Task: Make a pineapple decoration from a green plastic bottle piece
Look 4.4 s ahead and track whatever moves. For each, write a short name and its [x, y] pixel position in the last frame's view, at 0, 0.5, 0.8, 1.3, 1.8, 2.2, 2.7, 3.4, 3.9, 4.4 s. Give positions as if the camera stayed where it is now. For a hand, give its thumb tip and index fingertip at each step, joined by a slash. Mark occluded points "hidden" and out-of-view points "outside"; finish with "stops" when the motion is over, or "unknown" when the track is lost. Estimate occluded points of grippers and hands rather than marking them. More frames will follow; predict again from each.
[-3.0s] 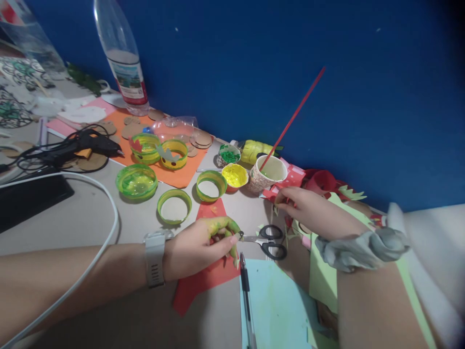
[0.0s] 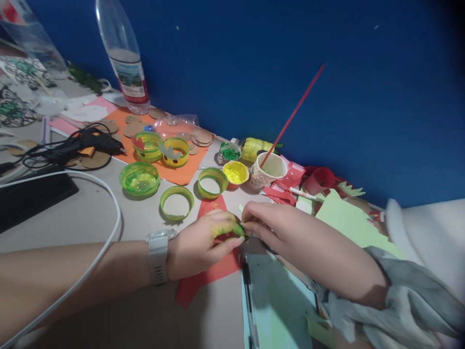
green plastic bottle ring: [232, 228] [233, 228] [234, 230] [233, 227] [233, 227] [231, 225] [223, 221] stops
small pale green paper cutout: [242, 225] [243, 225] [244, 225] [244, 224] [244, 224] [247, 220] [254, 218] [252, 218] [242, 226] [242, 223]
left hand: [243, 237]/[243, 245] [243, 239]/[247, 242] [243, 240]/[247, 241] [242, 237]/[246, 239] [241, 237]/[247, 239] [239, 237]/[243, 240] [231, 238]/[230, 242] [233, 237]/[237, 232] [235, 230]/[237, 238] [236, 228]/[236, 234]
right hand: [248, 222]/[255, 232] [251, 219]/[256, 229] [252, 218]/[257, 228] [252, 219]/[260, 230] [252, 219]/[261, 231] [257, 216]/[262, 227] [266, 214]/[268, 225] [265, 215]/[268, 227] [253, 219]/[258, 232] [250, 221]/[255, 230]

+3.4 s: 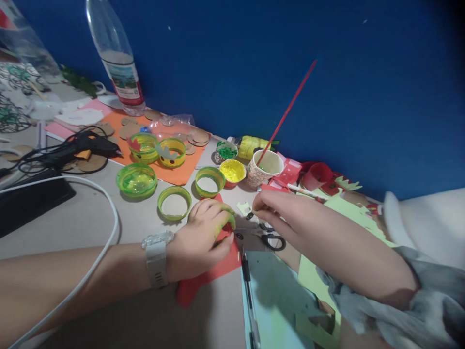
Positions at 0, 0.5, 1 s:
small pale green paper cutout: [250, 215] [240, 223] [239, 221]
left hand: [232, 235]/[235, 230] [233, 228]/[235, 235] [234, 225]/[234, 232]
right hand: [262, 211]/[265, 223] [250, 216]/[255, 229] [247, 218]/[252, 226]

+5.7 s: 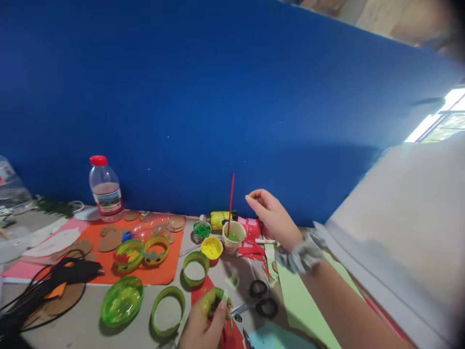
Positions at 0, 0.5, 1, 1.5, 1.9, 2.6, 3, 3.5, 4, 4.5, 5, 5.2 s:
red paintbrush: [231, 206] [236, 203] [269, 192] [264, 195] stops
right hand: [242, 197]/[246, 202] [231, 196]/[231, 206] [264, 192]/[258, 202] [261, 193]/[255, 202] [257, 195]/[254, 204] [260, 198]/[255, 206] [260, 198]/[256, 206] [261, 197]/[256, 205] [260, 198]/[255, 205] [256, 198]/[261, 207] [255, 198]/[257, 206] [255, 199]/[256, 205]

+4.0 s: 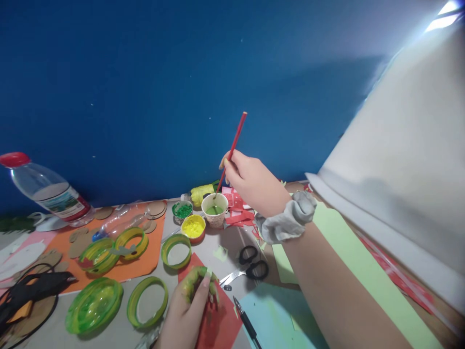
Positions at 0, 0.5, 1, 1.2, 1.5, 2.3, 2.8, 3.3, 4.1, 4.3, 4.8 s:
left hand: [209, 272]/[215, 279] [210, 273]/[214, 272] [210, 272]/[213, 275] [210, 272]/[214, 277] [210, 273]/[214, 276] [211, 272]/[215, 274] [212, 272]/[217, 281] [212, 272]/[216, 282] [212, 272]/[215, 275] [212, 273]/[214, 274] [215, 277]/[219, 291]
right hand: [226, 161]/[223, 171] [221, 162]/[229, 173] [220, 163]/[225, 172] [219, 164]/[223, 171] [219, 165]/[224, 171] [217, 167]/[223, 174] [216, 168]/[221, 175] [216, 169]/[220, 176] [216, 168]/[221, 169] [217, 167]/[221, 167] [216, 164]/[223, 167]

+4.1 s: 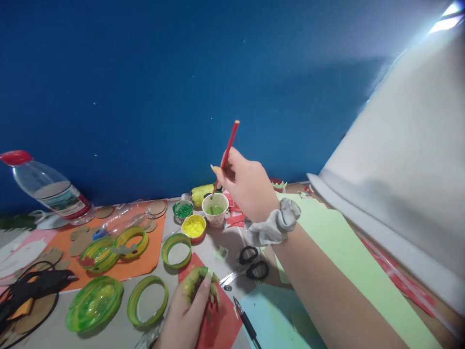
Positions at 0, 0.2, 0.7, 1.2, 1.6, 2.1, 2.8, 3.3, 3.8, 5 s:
red paintbrush: [225, 160] [227, 159] [226, 158] [217, 195] [179, 231] [179, 230] [200, 219] [194, 224] [187, 218] [202, 222]
green plastic bottle ring: [201, 283] [201, 283] [205, 286] outside [235, 347] stops
left hand: [211, 271]/[214, 274] [210, 272]/[213, 273] [213, 277]/[218, 290] outside outside outside outside outside outside outside
right hand: [215, 168]/[220, 169] [216, 166]/[220, 167] [215, 164]/[222, 167] [190, 201]/[199, 216] [167, 255]/[177, 261] [167, 255]/[177, 268] [179, 251]/[198, 253] [175, 252]/[196, 266] [168, 239]/[180, 247] [181, 264]/[166, 256]

